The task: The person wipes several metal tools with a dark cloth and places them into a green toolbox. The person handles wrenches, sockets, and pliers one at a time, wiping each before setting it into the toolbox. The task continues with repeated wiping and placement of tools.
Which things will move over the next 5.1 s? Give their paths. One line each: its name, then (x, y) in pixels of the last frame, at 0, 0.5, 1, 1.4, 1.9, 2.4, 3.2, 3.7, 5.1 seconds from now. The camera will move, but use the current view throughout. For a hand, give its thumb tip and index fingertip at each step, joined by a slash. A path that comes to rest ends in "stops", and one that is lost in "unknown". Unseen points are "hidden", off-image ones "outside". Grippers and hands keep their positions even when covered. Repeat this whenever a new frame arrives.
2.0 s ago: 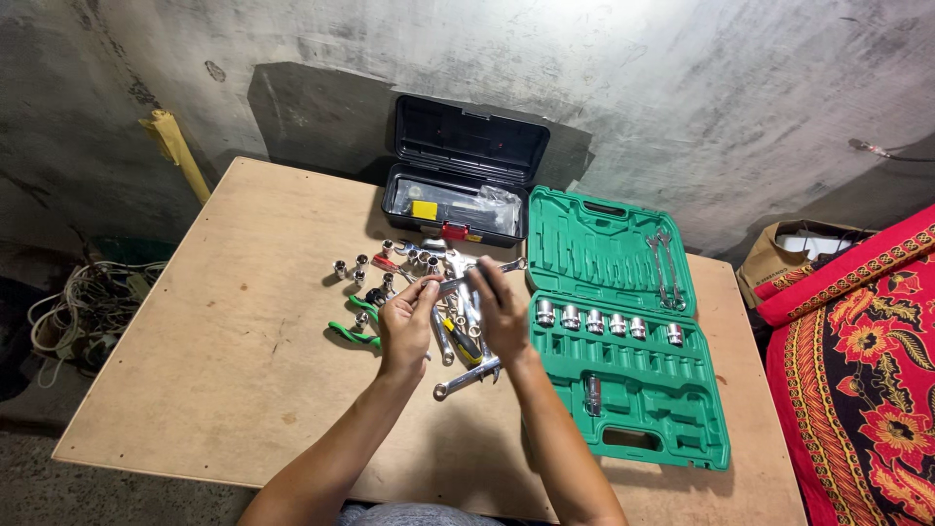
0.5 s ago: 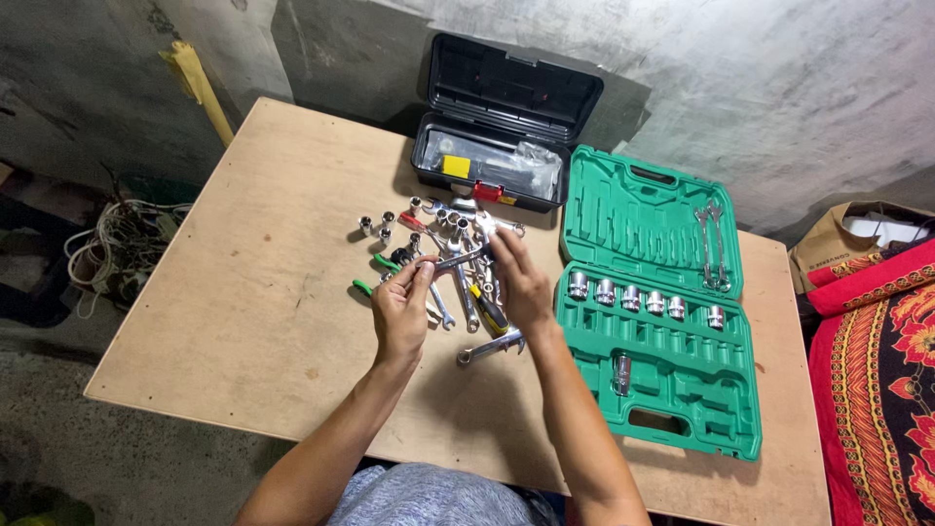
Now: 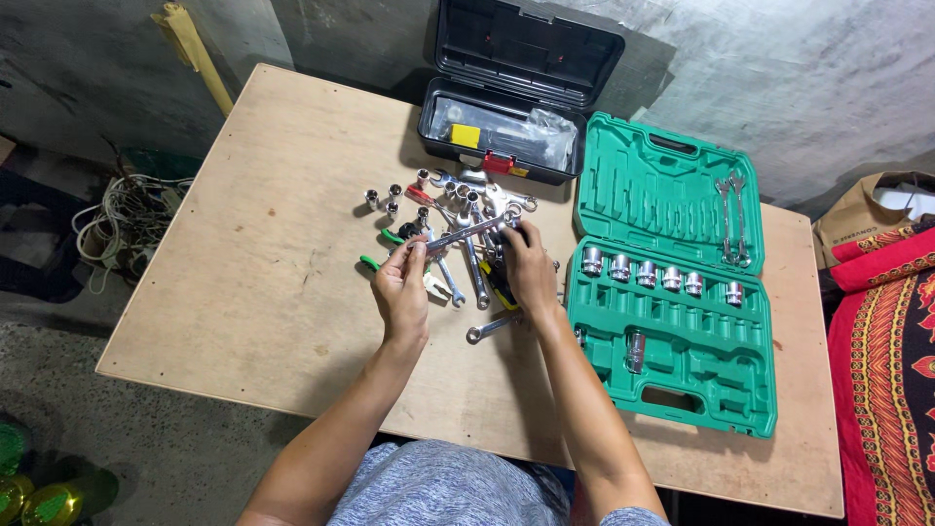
small silver combination wrench: (467, 232) (514, 255) (505, 254) (508, 239) (515, 255) (525, 262) (524, 238) (845, 282) (845, 282)
dark cloth: (498, 260) (207, 428) stops
left hand: (420, 243)/(427, 233) (427, 239)/(434, 231) (444, 236)/(452, 227) (485, 211)/(487, 197) (493, 225)/(489, 214) (490, 248)/(490, 217) (498, 242)/(496, 208) (496, 279)/(494, 239) (454, 263)/(453, 257)
right hand: (506, 248)/(507, 231) (550, 225)/(546, 206) (537, 264)/(539, 248) (542, 286)/(549, 278) (513, 304)/(520, 301) (505, 304)/(518, 292) (495, 280)/(507, 269) (535, 274)/(542, 260) (508, 257)/(512, 239)

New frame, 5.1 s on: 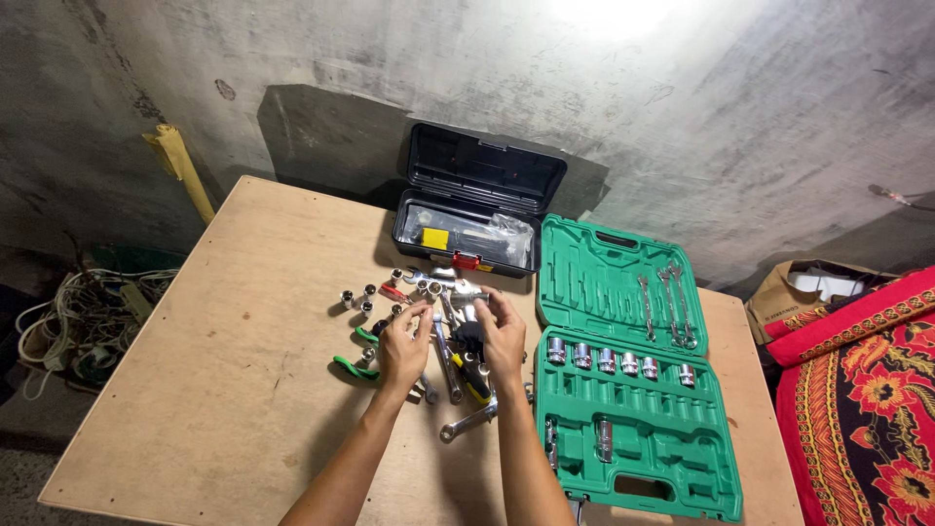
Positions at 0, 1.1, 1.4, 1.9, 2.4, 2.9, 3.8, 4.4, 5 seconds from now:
dark cloth: (469, 336) (490, 282) (476, 297) (472, 290) (512, 275) (502, 302) (513, 272) (502, 286) (499, 291)
left hand: (429, 313)/(428, 308) (433, 307)/(436, 300) (437, 304)/(439, 294) (449, 302)/(451, 290) (440, 297)/(440, 284) (446, 298)/(446, 284) (442, 293)/(445, 279) (439, 292)/(439, 280) (438, 289)/(436, 276)
right hand: (477, 305)/(480, 289) (494, 296)/(496, 272) (481, 316)/(465, 291) (477, 303)/(479, 285) (512, 284)/(515, 264) (499, 307)/(496, 286) (516, 283)/(514, 256) (504, 291)/(502, 270) (501, 297)/(498, 274)

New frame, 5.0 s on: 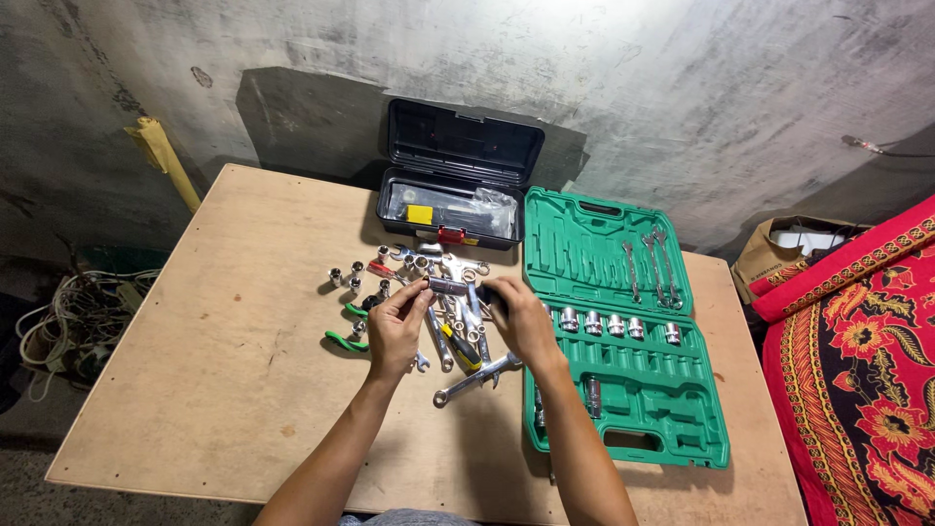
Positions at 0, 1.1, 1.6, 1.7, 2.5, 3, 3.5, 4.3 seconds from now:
dark cloth: (488, 295) (454, 289) (473, 279) (448, 298) (471, 283) (448, 290) (502, 267) (472, 280)
left hand: (427, 295)/(425, 282) (436, 296)/(439, 283) (435, 297)/(439, 283) (436, 293)/(443, 285) (432, 295)/(441, 292) stops
right hand: (490, 301)/(486, 279) (459, 304)/(456, 286) (480, 290)/(478, 264) (460, 306)/(451, 280) (477, 297)/(466, 273) (466, 315)/(449, 290) (509, 281)/(503, 255) (485, 298)/(473, 273)

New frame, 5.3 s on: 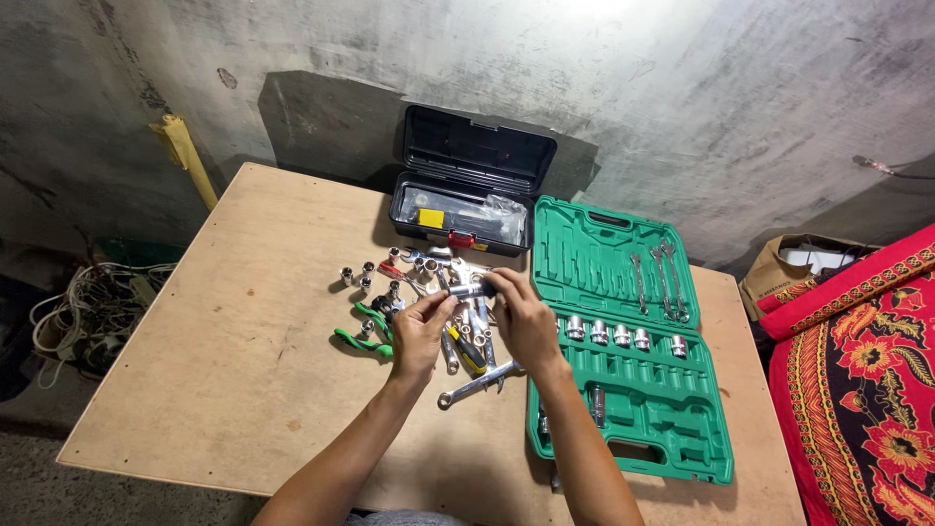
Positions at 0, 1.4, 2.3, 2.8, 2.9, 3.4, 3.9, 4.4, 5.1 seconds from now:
dark cloth: (489, 286) (493, 286) (498, 274) (512, 273) (493, 271) (515, 282) (503, 296) (474, 281) (485, 284)
left hand: (452, 300)/(456, 291) (452, 301)/(449, 286) (460, 304)/(461, 286) (450, 299)/(446, 281) (456, 302)/(454, 286) (448, 293)/(447, 282) (443, 289)/(441, 276) (453, 298)/(452, 283) (452, 293)/(451, 282)
right hand: (497, 298)/(491, 275) (499, 298)/(492, 271) (499, 285)/(498, 263) (519, 286)/(512, 262) (508, 289)/(499, 263) (520, 288)/(514, 270) (495, 303)/(500, 279) (483, 304)/(475, 274) (488, 305)/(479, 272)

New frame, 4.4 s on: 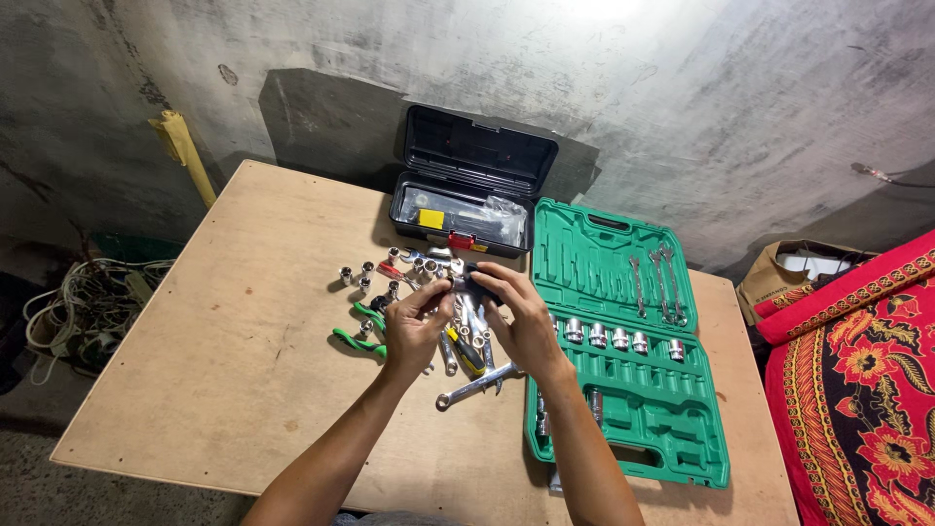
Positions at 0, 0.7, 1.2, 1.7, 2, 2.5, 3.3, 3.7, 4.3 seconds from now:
dark cloth: (473, 282) (484, 285) (471, 276) (483, 271) (486, 274) (474, 289) (479, 296) (519, 284) (526, 284)
left hand: (452, 299)/(450, 284) (451, 294)/(450, 283) (447, 282)/(450, 275) (437, 282)/(439, 284) (443, 288)/(447, 287) (444, 278)/(450, 287) (449, 283)/(455, 294) (436, 284)/(442, 285) (459, 301)/(456, 289)
right hand: (483, 305)/(475, 275) (487, 306)/(479, 273) (477, 301)/(468, 275) (487, 292)/(484, 264) (491, 295)/(483, 273) (478, 303)/(476, 271) (484, 313)/(482, 279) (516, 306)/(519, 273) (522, 291)/(522, 264)

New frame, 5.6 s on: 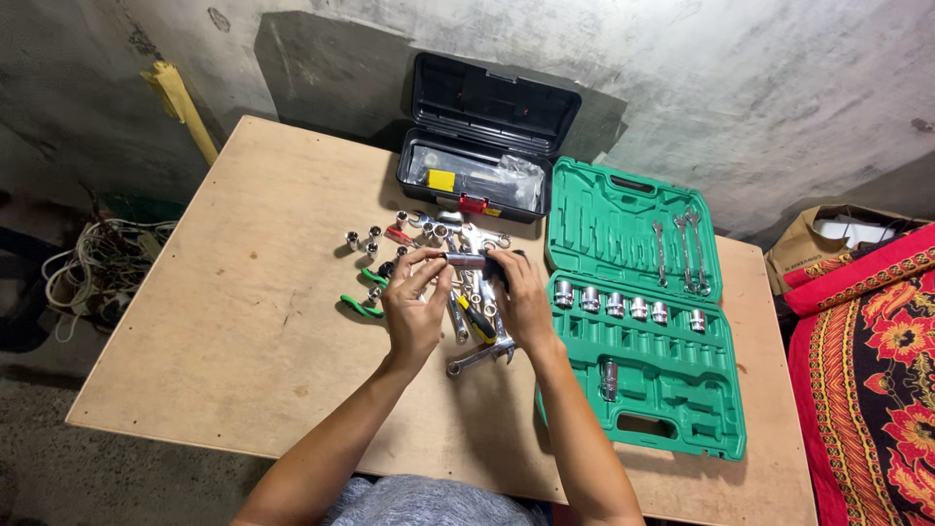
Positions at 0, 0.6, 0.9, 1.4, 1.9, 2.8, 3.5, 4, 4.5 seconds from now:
dark cloth: (497, 269) (482, 295) (482, 295) (482, 295) (482, 295) (482, 295) (482, 295) (482, 295) (470, 307)
long chrome socket: (465, 260) (466, 267) (515, 268) (554, 278) (585, 277) hidden (676, 378) stops
large silver combination wrench: (484, 354) (484, 354) (484, 354) (484, 354) (484, 354) (484, 354) (484, 354) (484, 354) (500, 340)
left hand: (449, 271)/(446, 259) (441, 275)/(447, 269) (473, 285)/(478, 286) (503, 291)/(505, 294) (526, 296)/(515, 285) (505, 307)/(499, 267) (488, 305)/(478, 266) (466, 313)/(451, 277) (453, 317)/(441, 295)
right hand: (498, 282)/(493, 254) (479, 296)/(493, 265) (489, 298)/(527, 260) (512, 304)/(552, 264) (557, 302)/(574, 252) (544, 330)/(537, 275) (507, 304)/(508, 274) (492, 326)/(490, 319) (505, 329)/(499, 327)

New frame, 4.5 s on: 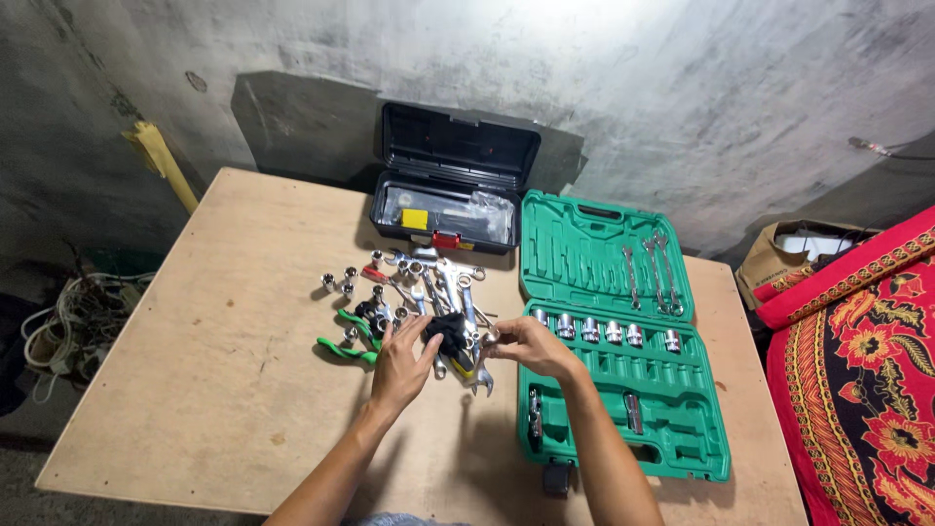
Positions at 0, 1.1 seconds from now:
large silver combination wrench: (482, 362) (433, 297)
left hand: (439, 339)/(428, 318) (422, 328)/(428, 343)
right hand: (491, 350)/(485, 348) (452, 330)/(453, 299)

